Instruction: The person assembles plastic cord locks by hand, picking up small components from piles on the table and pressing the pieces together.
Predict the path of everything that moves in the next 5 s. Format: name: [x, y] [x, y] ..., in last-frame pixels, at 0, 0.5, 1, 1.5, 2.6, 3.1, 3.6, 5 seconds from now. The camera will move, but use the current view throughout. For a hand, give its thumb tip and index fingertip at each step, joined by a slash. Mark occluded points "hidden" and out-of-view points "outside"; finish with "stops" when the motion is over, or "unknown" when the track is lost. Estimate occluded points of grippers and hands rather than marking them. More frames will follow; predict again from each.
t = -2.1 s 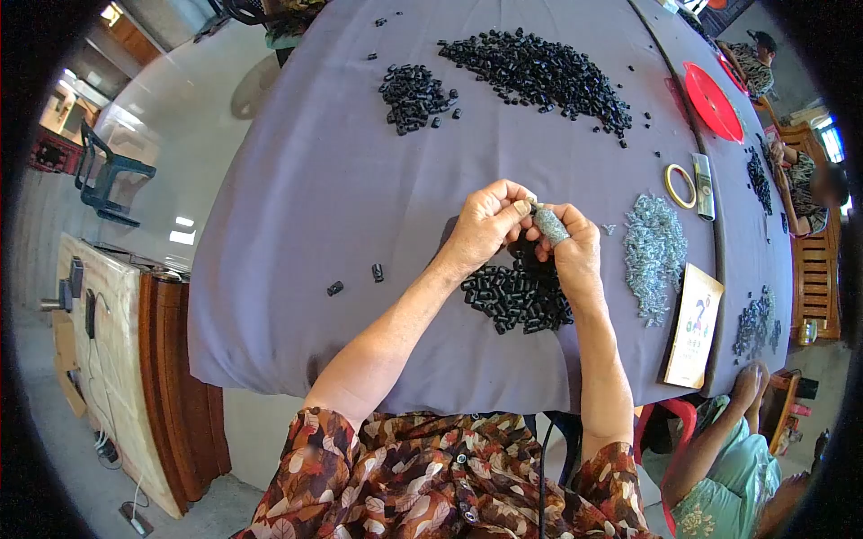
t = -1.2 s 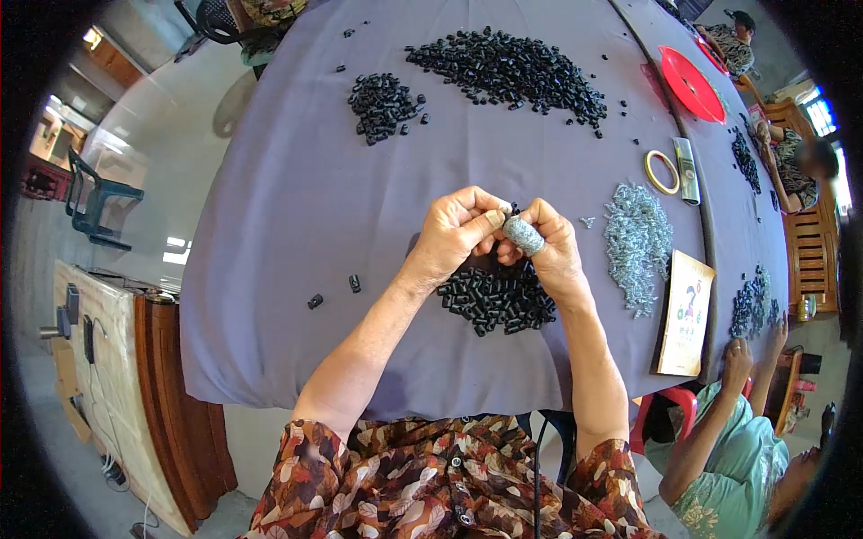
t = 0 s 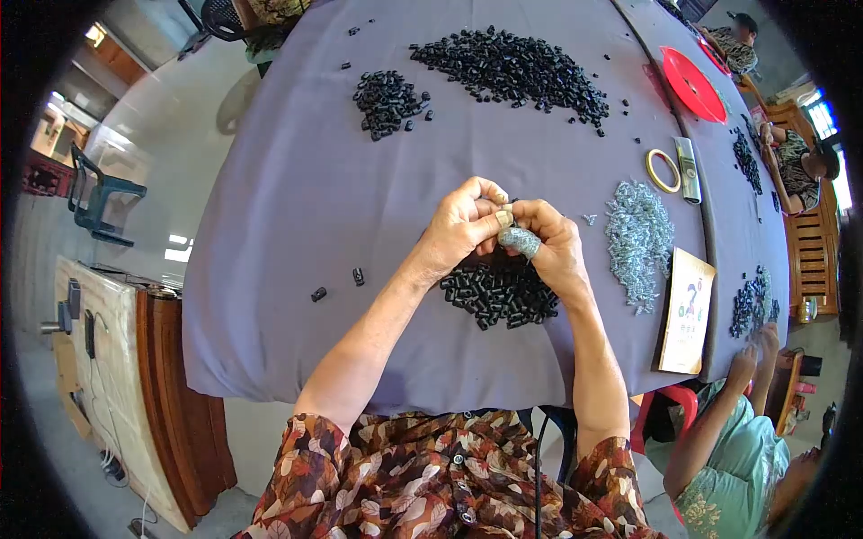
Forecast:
black plastic cord lock: [508, 209] [487, 200] [467, 193] [467, 193] [463, 195] [462, 186] hidden [390, 262]
left hand: [509, 210]/[504, 203] [509, 213]/[510, 211] [470, 184]/[472, 183] [459, 184]/[472, 184] [459, 185]/[470, 177] [460, 178]/[467, 177] [415, 241]/[419, 233] [547, 191]/[549, 185]
right hand: [507, 230]/[508, 214] [502, 235]/[513, 220] [587, 206]/[584, 194] [603, 228]/[594, 214] [599, 214]/[593, 194] [595, 207]/[592, 195] [586, 210]/[587, 192] [590, 204]/[590, 186]

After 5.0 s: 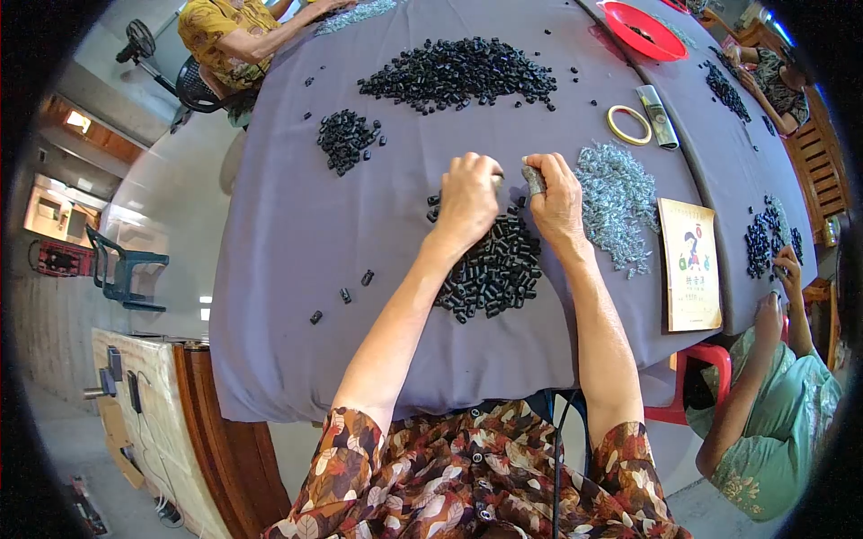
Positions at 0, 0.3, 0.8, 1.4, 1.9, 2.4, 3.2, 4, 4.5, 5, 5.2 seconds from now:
black plastic cord lock: hidden [469, 192] [471, 196] [466, 195] [466, 198] [455, 191] [409, 175] [416, 177] [436, 180] [448, 188] [450, 188]
left hand: [494, 179]/[496, 173] [464, 195]/[465, 190] [463, 202]/[468, 194] [462, 194]/[468, 189] [459, 196]/[464, 191] [447, 191]/[452, 185] [402, 179]/[405, 173] [407, 179]/[410, 173] [428, 182]/[432, 175] [441, 187]/[445, 184] [442, 186]/[446, 183]
right hand: [540, 179]/[533, 162] [505, 193]/[495, 176] [493, 204]/[485, 186] [489, 201]/[486, 181] [489, 204]/[482, 186] [486, 199]/[489, 190] [503, 201]/[493, 190] [474, 193]/[470, 188] [466, 188]/[461, 181] stops

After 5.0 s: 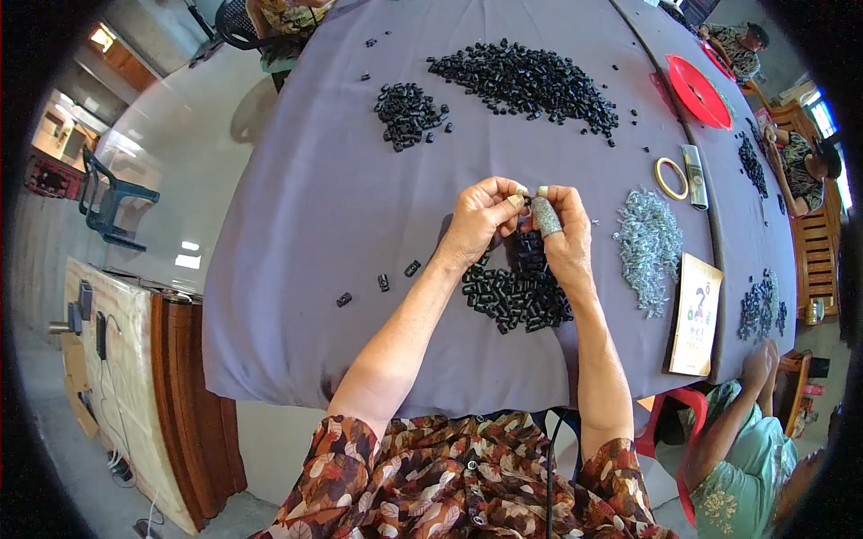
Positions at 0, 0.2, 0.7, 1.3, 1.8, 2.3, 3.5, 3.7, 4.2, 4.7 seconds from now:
left hand: [519, 196]/[523, 194] [518, 195]/[523, 192] [521, 195]/[523, 195] [521, 196]/[525, 196] [525, 200]/[529, 201] [525, 204]/[527, 206] [526, 200]/[523, 197] [530, 203]/[528, 200] [511, 197]/[509, 193] [500, 188]/[497, 187]
right hand: [541, 207]/[537, 195] [538, 205]/[536, 196] [537, 202]/[536, 195] [537, 203]/[534, 202] [539, 209]/[538, 207] [535, 216]/[542, 213] [533, 220]/[527, 205] [539, 223]/[532, 204] [581, 204]/[584, 187] [574, 223]/[572, 214]

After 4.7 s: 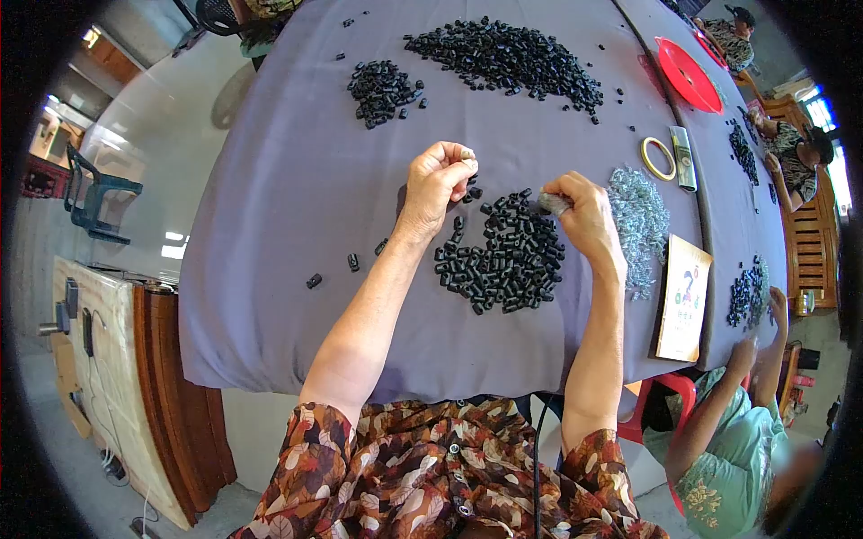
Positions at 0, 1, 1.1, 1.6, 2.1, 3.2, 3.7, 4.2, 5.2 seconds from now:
black plastic cord lock plunger: hidden hidden hidden hidden hidden [493, 185] [464, 166] [466, 171] [493, 184]
left hand: [474, 162]/[470, 161] [412, 246]/[408, 243] [406, 250]/[400, 247] [498, 184]/[500, 179] [519, 191]/[520, 187] [490, 194]/[492, 177] [466, 171]/[467, 155] [467, 175]/[469, 161] [486, 182]/[493, 181]
right hand: [553, 199]/[550, 189] [542, 205]/[534, 194] [543, 202]/[538, 191] [559, 191]/[559, 169] [566, 186]/[564, 164] [512, 190]/[512, 176] [546, 175]/[548, 161] [612, 192]/[609, 195] [549, 203]/[548, 192]

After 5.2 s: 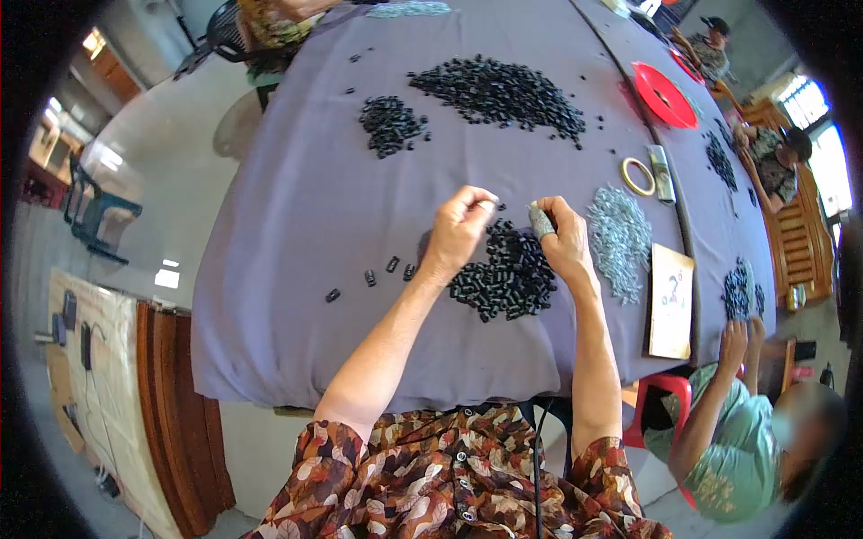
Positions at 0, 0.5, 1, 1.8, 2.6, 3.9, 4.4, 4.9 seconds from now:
black plastic cord lock plunger: [494, 205] [510, 218] [510, 217] [509, 217] hidden hidden hidden hidden
left hand: [488, 203]/[493, 202] [505, 221]/[509, 213] [505, 215]/[504, 216] [503, 212]/[503, 217] [507, 209]/[506, 215] [500, 216]/[500, 219] [503, 217]/[504, 216] [502, 210]/[502, 218]
right hand: [542, 219]/[541, 210] [517, 221]/[514, 229] [514, 221]/[510, 226] [514, 223]/[506, 224] [513, 225]/[509, 219] [516, 227]/[512, 217] [516, 218]/[511, 221] [512, 228]/[509, 219]

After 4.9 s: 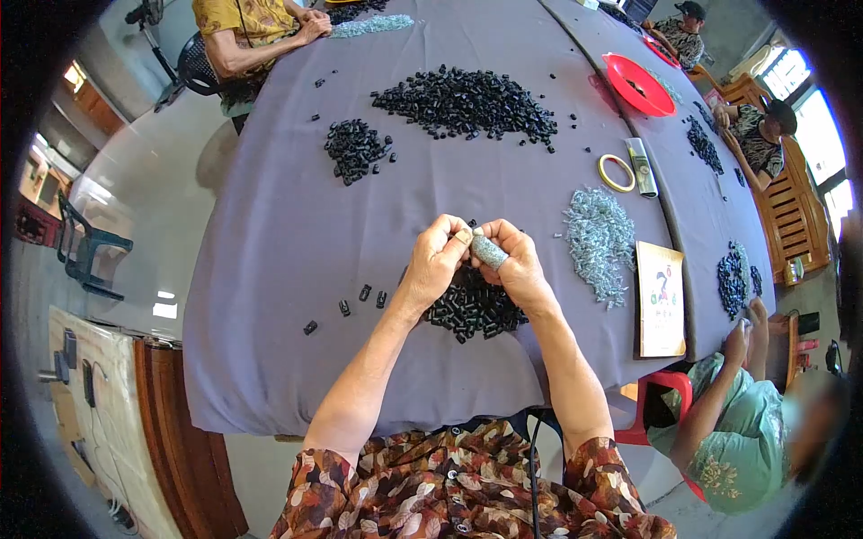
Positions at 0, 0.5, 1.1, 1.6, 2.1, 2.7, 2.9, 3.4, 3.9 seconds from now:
black plastic cord lock plunger: hidden hidden hidden hidden [452, 229] [467, 233] [468, 234] [468, 246] [454, 223]
left hand: [467, 229]/[468, 237] [466, 230]/[466, 237] [440, 221]/[435, 225] [442, 230]/[439, 232] [455, 231]/[464, 212] [468, 235]/[468, 226] [468, 234]/[473, 227] [469, 246]/[478, 245] [448, 223]/[457, 218]
right hand: [478, 247]/[475, 237] [474, 248]/[472, 245] [485, 249]/[481, 240] [479, 250]/[476, 242] [487, 244]/[482, 236] [484, 243]/[482, 238] [485, 244]/[482, 237] [475, 250]/[485, 251] [513, 218]/[503, 211]

